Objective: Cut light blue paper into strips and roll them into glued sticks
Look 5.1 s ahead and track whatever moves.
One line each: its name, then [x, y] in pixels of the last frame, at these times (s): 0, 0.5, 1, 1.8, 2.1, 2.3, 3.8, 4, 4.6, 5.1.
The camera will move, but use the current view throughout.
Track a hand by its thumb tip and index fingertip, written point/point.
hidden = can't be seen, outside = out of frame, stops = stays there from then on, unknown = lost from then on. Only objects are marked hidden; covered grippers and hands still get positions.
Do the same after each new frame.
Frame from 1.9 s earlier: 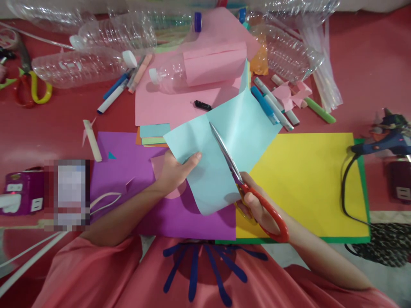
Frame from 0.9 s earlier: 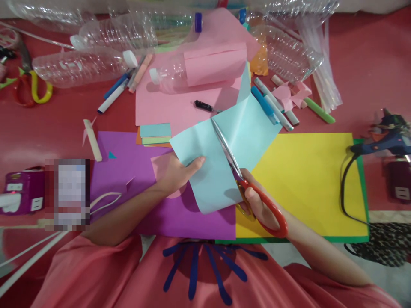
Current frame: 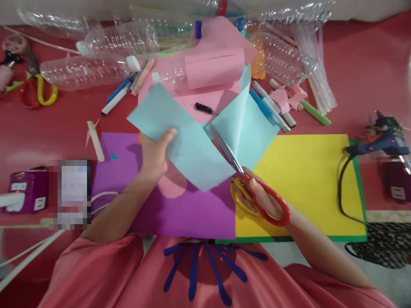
red and yellow handled scissors: [244, 176] [274, 173] [281, 181] [279, 159] stops
light blue paper strip: [181, 137] [152, 112] [190, 139] [203, 155] [200, 151] [199, 149] [212, 158] stops
left hand: [176, 128]/[166, 123] [135, 108]/[137, 108] [184, 126]/[179, 128] [200, 138]/[193, 145] unknown
right hand: [248, 178]/[242, 192] [264, 183]/[267, 178] [289, 190]/[274, 178] [272, 162]/[264, 156] [222, 173]/[204, 169] [210, 183]/[195, 186] [217, 147]/[232, 156] [217, 148]/[236, 157] [219, 146]/[227, 154] [220, 145]/[229, 154]

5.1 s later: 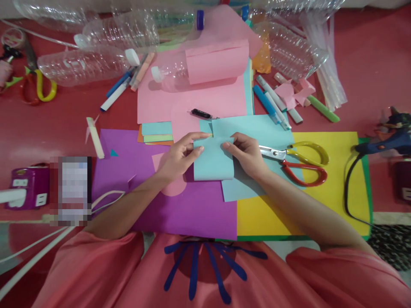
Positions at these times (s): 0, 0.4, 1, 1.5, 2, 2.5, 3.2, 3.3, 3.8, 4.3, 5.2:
light blue paper strip: [213, 158] [214, 159] [214, 159] [213, 159] [213, 159] [213, 160] [210, 171] [211, 168] [215, 140] [214, 134] [214, 133]
left hand: [203, 149]/[209, 140] [203, 148]/[209, 142] [203, 148]/[208, 141] [204, 147]/[208, 142] [204, 147]/[208, 143] [204, 147]/[208, 142] [206, 158]/[214, 149] [206, 160]/[214, 142] [196, 139]/[183, 113] [197, 139]/[188, 129] [197, 139]/[196, 129]
right hand: [221, 143]/[231, 152] [221, 142]/[231, 153] [222, 142]/[231, 153] [221, 141]/[231, 153] [222, 141]/[231, 154] [222, 141]/[230, 154] [214, 155]/[218, 162] [217, 152]/[220, 159] [230, 137]/[238, 146] stops

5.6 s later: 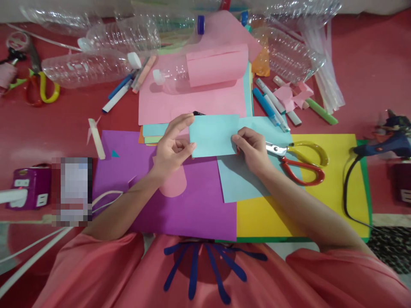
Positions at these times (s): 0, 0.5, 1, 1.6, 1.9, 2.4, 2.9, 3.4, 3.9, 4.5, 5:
light blue paper strip: [215, 135] [218, 129] [216, 133] [218, 132] [217, 131] [215, 136] [221, 139] [225, 143] [216, 136] [212, 139] [209, 139]
left hand: [199, 144]/[196, 122] [196, 139]/[198, 138] [198, 145]/[197, 122] [204, 156]/[199, 120] [201, 153]/[194, 115] [200, 141]/[200, 123] [194, 137]/[200, 153] [202, 145]/[195, 158] [197, 141]/[198, 139] [203, 150]/[205, 140] [204, 152]/[207, 140]
right hand: [230, 135]/[237, 146] [233, 131]/[240, 143] [231, 133]/[238, 143] [234, 131]/[241, 140] [231, 134]/[239, 144] [230, 136]/[236, 146] [238, 130]/[247, 143] [251, 121]/[248, 139] [239, 129]/[243, 134] [218, 154]/[216, 135] [249, 150]/[241, 140]

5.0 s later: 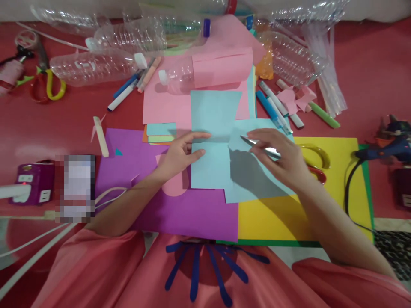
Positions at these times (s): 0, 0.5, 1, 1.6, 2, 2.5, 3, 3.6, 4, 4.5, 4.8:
red and yellow handled scissors: [283, 156] [288, 156] [292, 156] [280, 163] [279, 163] [281, 163] [280, 163] [280, 163] [277, 163] [271, 163] [271, 163]
light blue paper strip: [212, 139] [210, 138] [211, 139] [219, 144] [219, 145] stops
left hand: [207, 152]/[210, 140] [205, 151]/[210, 137] [203, 153]/[209, 136] [205, 159]/[216, 146] [205, 160]/[217, 146] [206, 159]/[217, 146] [206, 160]/[217, 145] [206, 160]/[217, 144] [207, 161]/[218, 145] stops

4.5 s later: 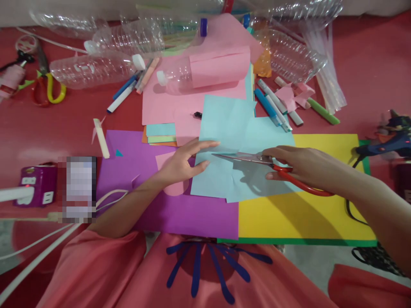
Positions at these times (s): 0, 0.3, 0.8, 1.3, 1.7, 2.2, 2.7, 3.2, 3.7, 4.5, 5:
red and yellow handled scissors: [270, 161] [271, 161] [271, 161] [264, 161] [264, 161] [263, 161] [258, 161] [258, 160] [256, 160] [278, 147] [278, 147]
light blue paper strip: [219, 146] [219, 146] [219, 146] [220, 147] [220, 147] [220, 147] [220, 147] [220, 146] [221, 147] [203, 120] [213, 159]
left hand: [208, 162]/[219, 145] [208, 161]/[219, 145] [208, 160]/[218, 145] [209, 162]/[219, 145] [209, 162]/[220, 145] [210, 162]/[219, 144] [210, 162]/[219, 145] [210, 163]/[219, 144] [211, 163]/[220, 144] [196, 137]/[198, 134] [211, 162]/[213, 139]
right hand: [261, 173]/[257, 160] [261, 174]/[258, 160] [262, 172]/[259, 160] [254, 173]/[253, 162] [253, 174]/[253, 161] [254, 172]/[252, 160] [249, 169]/[248, 159] [250, 171]/[248, 158] [247, 170]/[247, 159] [287, 152]/[278, 140] [220, 154]/[211, 137]

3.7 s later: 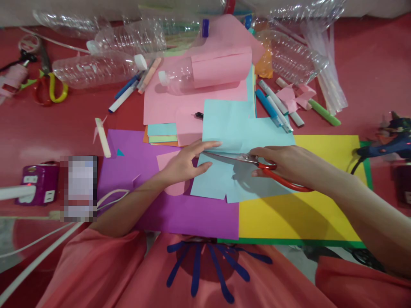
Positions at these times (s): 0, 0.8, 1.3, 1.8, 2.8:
red and yellow handled scissors: [257, 160] [279, 148] stops
light blue paper strip: [222, 147] [204, 120] [214, 159] [210, 156] [214, 150]
left hand: [212, 163]/[221, 145] [198, 137]/[199, 134] [212, 162]/[214, 139] [203, 142]/[200, 138] [205, 149]/[212, 148]
right hand: [248, 170]/[248, 159] [288, 152]/[279, 140] [221, 154]/[212, 137] [217, 148]/[225, 148] [216, 147]/[208, 146]

